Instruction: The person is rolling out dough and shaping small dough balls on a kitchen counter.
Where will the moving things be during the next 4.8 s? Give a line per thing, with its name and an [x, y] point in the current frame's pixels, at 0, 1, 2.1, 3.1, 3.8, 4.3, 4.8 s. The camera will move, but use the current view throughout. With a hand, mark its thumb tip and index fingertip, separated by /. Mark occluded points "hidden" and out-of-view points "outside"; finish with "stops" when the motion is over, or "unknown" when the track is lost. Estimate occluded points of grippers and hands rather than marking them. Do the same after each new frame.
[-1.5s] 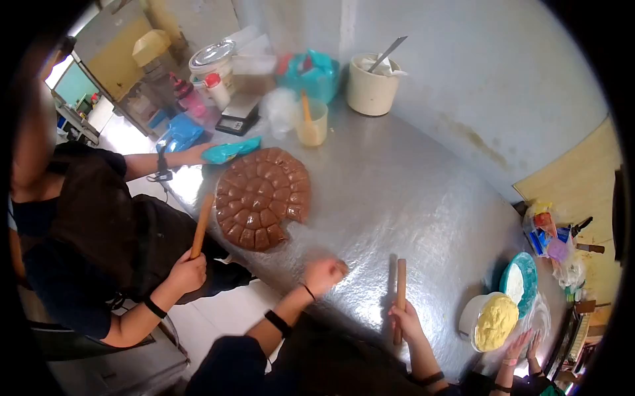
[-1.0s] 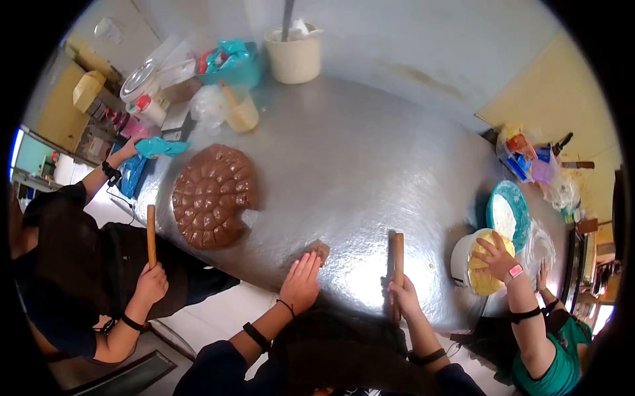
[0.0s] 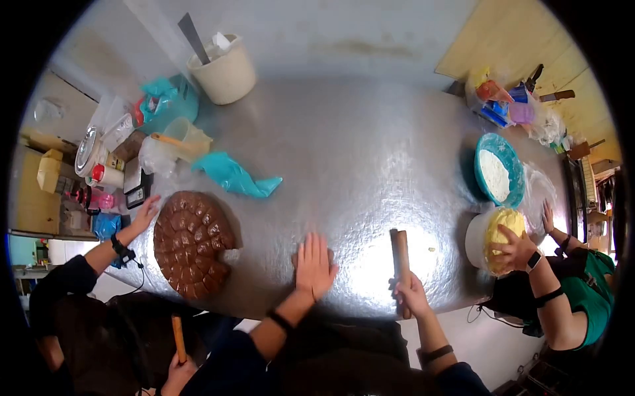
wooden rolling pin: [404, 273] [403, 275] [400, 271] [326, 215] [326, 222] [326, 259] [327, 286]
small piece of brown dough: [313, 257] [319, 255] hidden [325, 238] stops
left hand: [338, 264]/[323, 237] [339, 266]/[329, 238] [339, 272]/[328, 240] [312, 196]/[305, 171] [306, 198]/[304, 172] [309, 238]/[298, 213] [302, 300]/[309, 283]
right hand: [398, 284]/[397, 277] [396, 287]/[396, 281] [393, 282]/[394, 276] [326, 188]/[338, 163] [332, 195]/[340, 176] [335, 239]/[353, 213] [347, 286]/[344, 275]

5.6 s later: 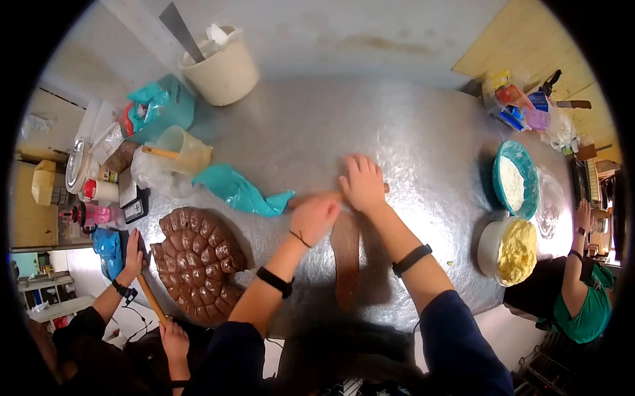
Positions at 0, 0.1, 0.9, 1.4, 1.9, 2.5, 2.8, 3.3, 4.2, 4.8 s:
small piece of brown dough: [345, 257] [345, 257] [350, 259] [335, 255] [336, 266] stops
teal piping bag: [241, 192] [241, 192] [241, 192] [241, 192] [241, 192] [241, 192] [241, 192] [239, 182] [386, 363] [369, 296]
left hand: [336, 214]/[333, 202] [344, 227]/[340, 215] [339, 249]/[338, 242] [330, 297]/[336, 292] [336, 329]/[335, 310] [339, 326]/[339, 307] [316, 309]/[323, 293] [267, 193]/[263, 182] [374, 381]/[382, 345] [391, 318]/[393, 302]
right hand: [344, 176]/[349, 157] [343, 179]/[346, 164] [368, 242]/[366, 239] [347, 296]/[344, 290] [348, 326]/[348, 310] [345, 327]/[343, 310] [358, 331]/[349, 319] [359, 294]/[350, 281] [359, 378]/[361, 349] [337, 274]/[351, 272]

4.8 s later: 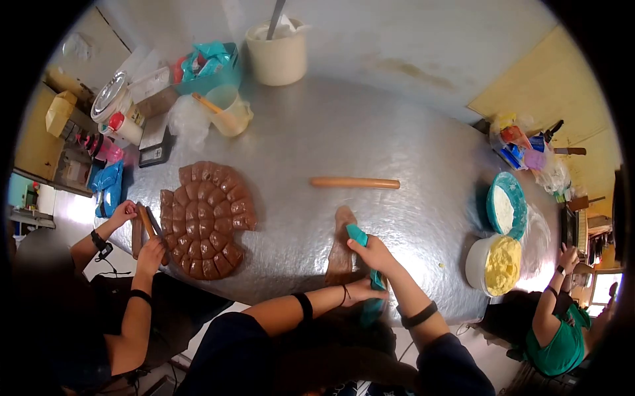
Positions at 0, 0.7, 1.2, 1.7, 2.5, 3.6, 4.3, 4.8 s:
small piece of brown dough: [342, 247] [342, 247] [342, 247] [342, 247] [341, 246] [339, 256] [342, 263] [338, 259]
teal piping bag: [371, 272] [370, 266] [373, 268] [383, 257] [270, 205] stops
left hand: [389, 296]/[390, 287] [390, 289]/[388, 277] [392, 291]/[390, 279] [392, 296]/[392, 262] [330, 214]/[333, 204] [339, 229]/[342, 225] [340, 249]/[345, 237] [331, 288]/[339, 266]
right hand: [349, 242]/[357, 249] [349, 235]/[356, 244] [354, 234]/[361, 246] [378, 239]/[373, 236] [356, 214]/[350, 203] [355, 232]/[353, 225] [359, 250]/[359, 234] [341, 286]/[345, 266]

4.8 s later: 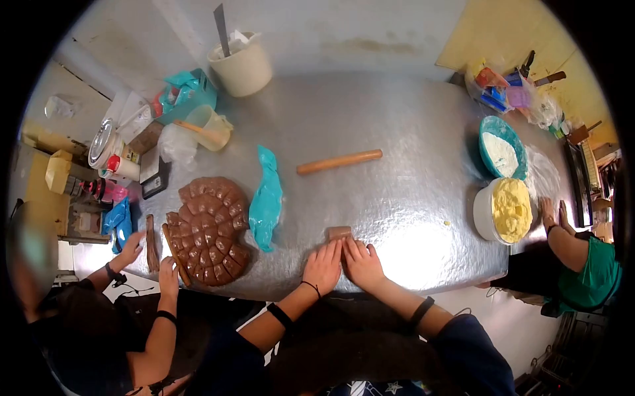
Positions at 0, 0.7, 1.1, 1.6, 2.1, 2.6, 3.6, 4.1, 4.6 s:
wooden rolling pin: [339, 161] [339, 161] [339, 161] [339, 161] [339, 161] [339, 161] [377, 221] [383, 228] [383, 229]
small piece of brown dough: [339, 236] [340, 246] [337, 254] [347, 272] [300, 157] [292, 131] [275, 142] stops
left hand: [338, 265]/[340, 241] [331, 275]/[334, 258] [312, 280]/[314, 269] [341, 281]/[342, 264] [307, 162]/[291, 149] [301, 142]/[280, 127] [314, 263]/[305, 240] [314, 268]/[305, 246] unknown
right hand: [347, 262]/[346, 240] [344, 275]/[339, 257] [335, 266]/[333, 241] [361, 278]/[362, 252] [380, 272]/[383, 252] [375, 245]/[375, 226] [391, 238]/[391, 222] [396, 246]/[399, 232] [396, 247]/[399, 233]

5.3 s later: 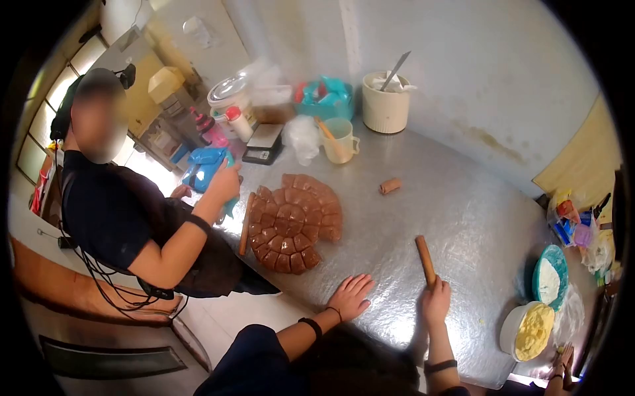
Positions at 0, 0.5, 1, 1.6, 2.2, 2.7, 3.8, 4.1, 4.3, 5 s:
wooden rolling pin: [429, 269] [404, 258] stops
right hand: [433, 288]/[438, 276] [396, 292]/[405, 268] [395, 294]/[405, 271] unknown

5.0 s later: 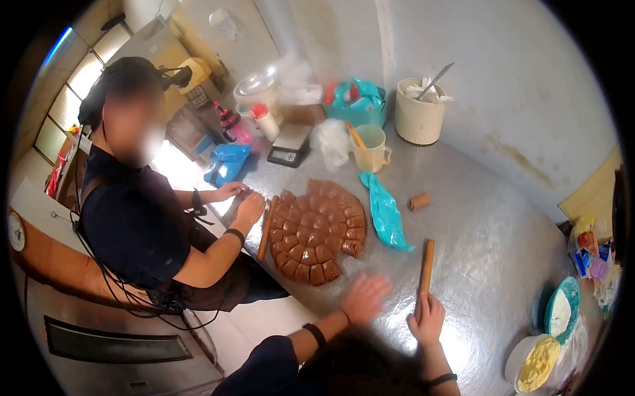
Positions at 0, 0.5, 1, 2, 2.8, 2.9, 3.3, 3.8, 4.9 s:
wooden rolling pin: [425, 278] [426, 276] [425, 277] [424, 280] [424, 281] [425, 281] [446, 296] [441, 286] [553, 334]
left hand: [381, 306]/[388, 286] [276, 241]/[275, 234] [315, 296]/[317, 284] [319, 306]/[323, 294] [341, 314]/[346, 296] [356, 319]/[364, 298] [389, 318]/[394, 295] [414, 294]/[421, 277] [533, 382]/[559, 356]
right hand: [413, 315]/[425, 293] [413, 316]/[425, 294] [414, 315]/[425, 294] [414, 316]/[425, 294] [414, 316]/[425, 295] [415, 317]/[422, 297] [414, 329]/[427, 308] [449, 373]/[458, 360] [536, 388]/[560, 362]

